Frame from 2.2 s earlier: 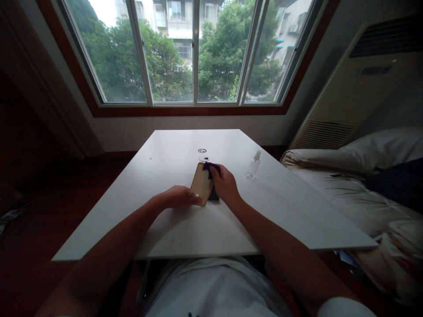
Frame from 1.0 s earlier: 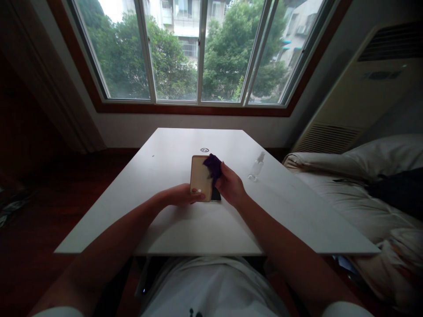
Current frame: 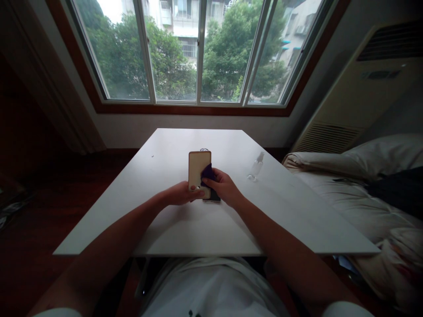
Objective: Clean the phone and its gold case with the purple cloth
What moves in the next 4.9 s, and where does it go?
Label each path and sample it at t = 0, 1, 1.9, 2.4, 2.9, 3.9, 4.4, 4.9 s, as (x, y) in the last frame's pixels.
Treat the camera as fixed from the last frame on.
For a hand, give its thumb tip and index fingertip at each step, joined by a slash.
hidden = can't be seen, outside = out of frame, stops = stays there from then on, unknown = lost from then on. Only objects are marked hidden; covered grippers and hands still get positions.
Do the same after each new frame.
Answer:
gold phone case: (200, 175) (199, 177) (205, 179) (207, 188) (210, 189) (207, 183) (208, 179) (206, 172)
purple cloth: (208, 174) (207, 175) (210, 176) (216, 172) (219, 172) (219, 167) (218, 164) (215, 166)
left hand: (205, 193)/(196, 198) (211, 199)/(200, 203) (205, 186)/(193, 199) (207, 194)/(192, 207) (211, 196)/(196, 210) (206, 185)/(199, 200) (205, 183)/(198, 200) (200, 178)/(196, 190)
right hand: (203, 180)/(202, 173) (203, 174)/(202, 181) (205, 176)/(206, 174) (210, 172)/(210, 168) (214, 166)/(214, 168) (216, 165)/(215, 163) (216, 165)/(225, 161) (209, 174)/(208, 168)

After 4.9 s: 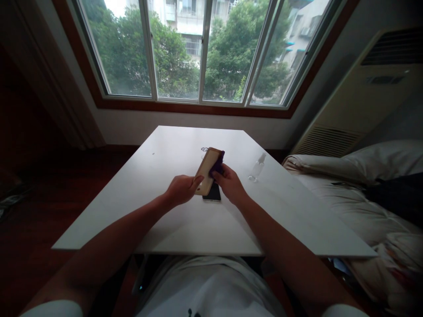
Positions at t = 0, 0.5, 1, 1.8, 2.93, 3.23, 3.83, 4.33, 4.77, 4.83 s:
gold phone case: (208, 171) (205, 164) (206, 166) (212, 179) (199, 162) (194, 163) (187, 175) (187, 179) (191, 177) (195, 174)
purple cloth: (217, 166) (208, 180) (210, 184) (229, 163) (205, 179) (211, 174) (207, 177) (207, 178) (208, 178) (210, 176)
left hand: (202, 176)/(197, 189) (197, 171)/(193, 186) (201, 173)/(194, 190) (211, 185)/(201, 202) (195, 169)/(191, 184) (201, 179)/(195, 190) (204, 190)/(197, 197) (203, 191)/(202, 192) (203, 192)/(203, 187) (203, 191)/(200, 188)
right hand: (211, 173)/(210, 167) (199, 187)/(202, 181) (204, 189)/(202, 184) (224, 160)/(221, 164) (202, 180)/(200, 179) (209, 178)/(205, 176) (208, 178)/(204, 172) (209, 179)/(203, 172) (210, 178)/(205, 172) (211, 177)/(206, 171)

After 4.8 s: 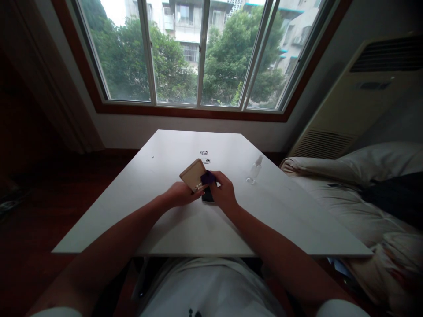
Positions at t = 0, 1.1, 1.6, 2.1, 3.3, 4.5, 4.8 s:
gold phone case: (194, 176) (213, 171) (210, 170) (209, 180) (210, 180) (209, 181) (207, 182)
purple cloth: (209, 178) (208, 180) (210, 177) (225, 171) (226, 171) (226, 168) (224, 167)
left hand: (202, 193)/(200, 190) (201, 187)/(199, 190) (200, 188)/(196, 194) (201, 196)/(193, 202) (201, 195)/(192, 203) (201, 199)/(192, 206) (198, 203)/(191, 212)
right hand: (210, 179)/(206, 174) (206, 184)/(204, 184) (208, 181)/(207, 180) (221, 171)/(220, 170) (222, 171)/(220, 170) (223, 168)/(221, 165) (220, 168)/(219, 163)

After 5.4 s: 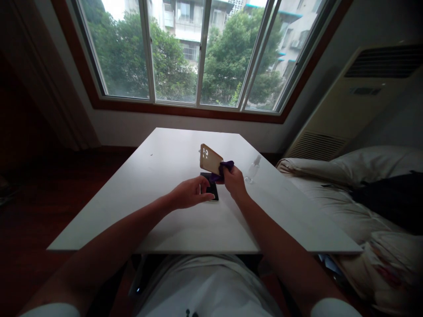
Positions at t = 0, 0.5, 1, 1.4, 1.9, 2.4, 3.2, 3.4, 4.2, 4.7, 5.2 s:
gold phone case: (211, 160) (192, 173) (195, 175) (198, 176) (193, 169) (196, 175) (202, 184) (200, 180) (209, 170) (213, 172) (212, 173)
purple cloth: (224, 169) (209, 178) (208, 181) (211, 178) (208, 177) (208, 179) (211, 175) (212, 176) (213, 175) (220, 174) (221, 172)
left hand: (212, 196)/(206, 189) (202, 182)/(203, 178) unknown
right hand: (221, 166)/(220, 168) (205, 179)/(204, 178) (204, 186)/(203, 186) (210, 179)/(208, 176) (204, 183)/(203, 175) (209, 183)/(203, 174) (210, 179)/(207, 169) (207, 180)/(206, 174) (207, 179)/(208, 175) (217, 173)/(216, 172) (217, 173)/(217, 171)

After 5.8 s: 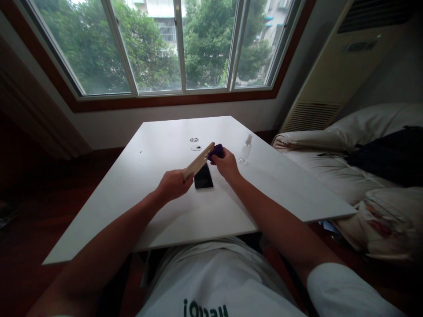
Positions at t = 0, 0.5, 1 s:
gold phone case: (198, 162) (195, 167) (198, 177)
purple cloth: (216, 152) (207, 162) (205, 167)
left hand: (192, 175)/(186, 180) (195, 183)/(191, 161) (199, 212)/(198, 158)
right hand: (212, 157)/(212, 152) (203, 164)/(202, 162) (199, 167)/(199, 169)

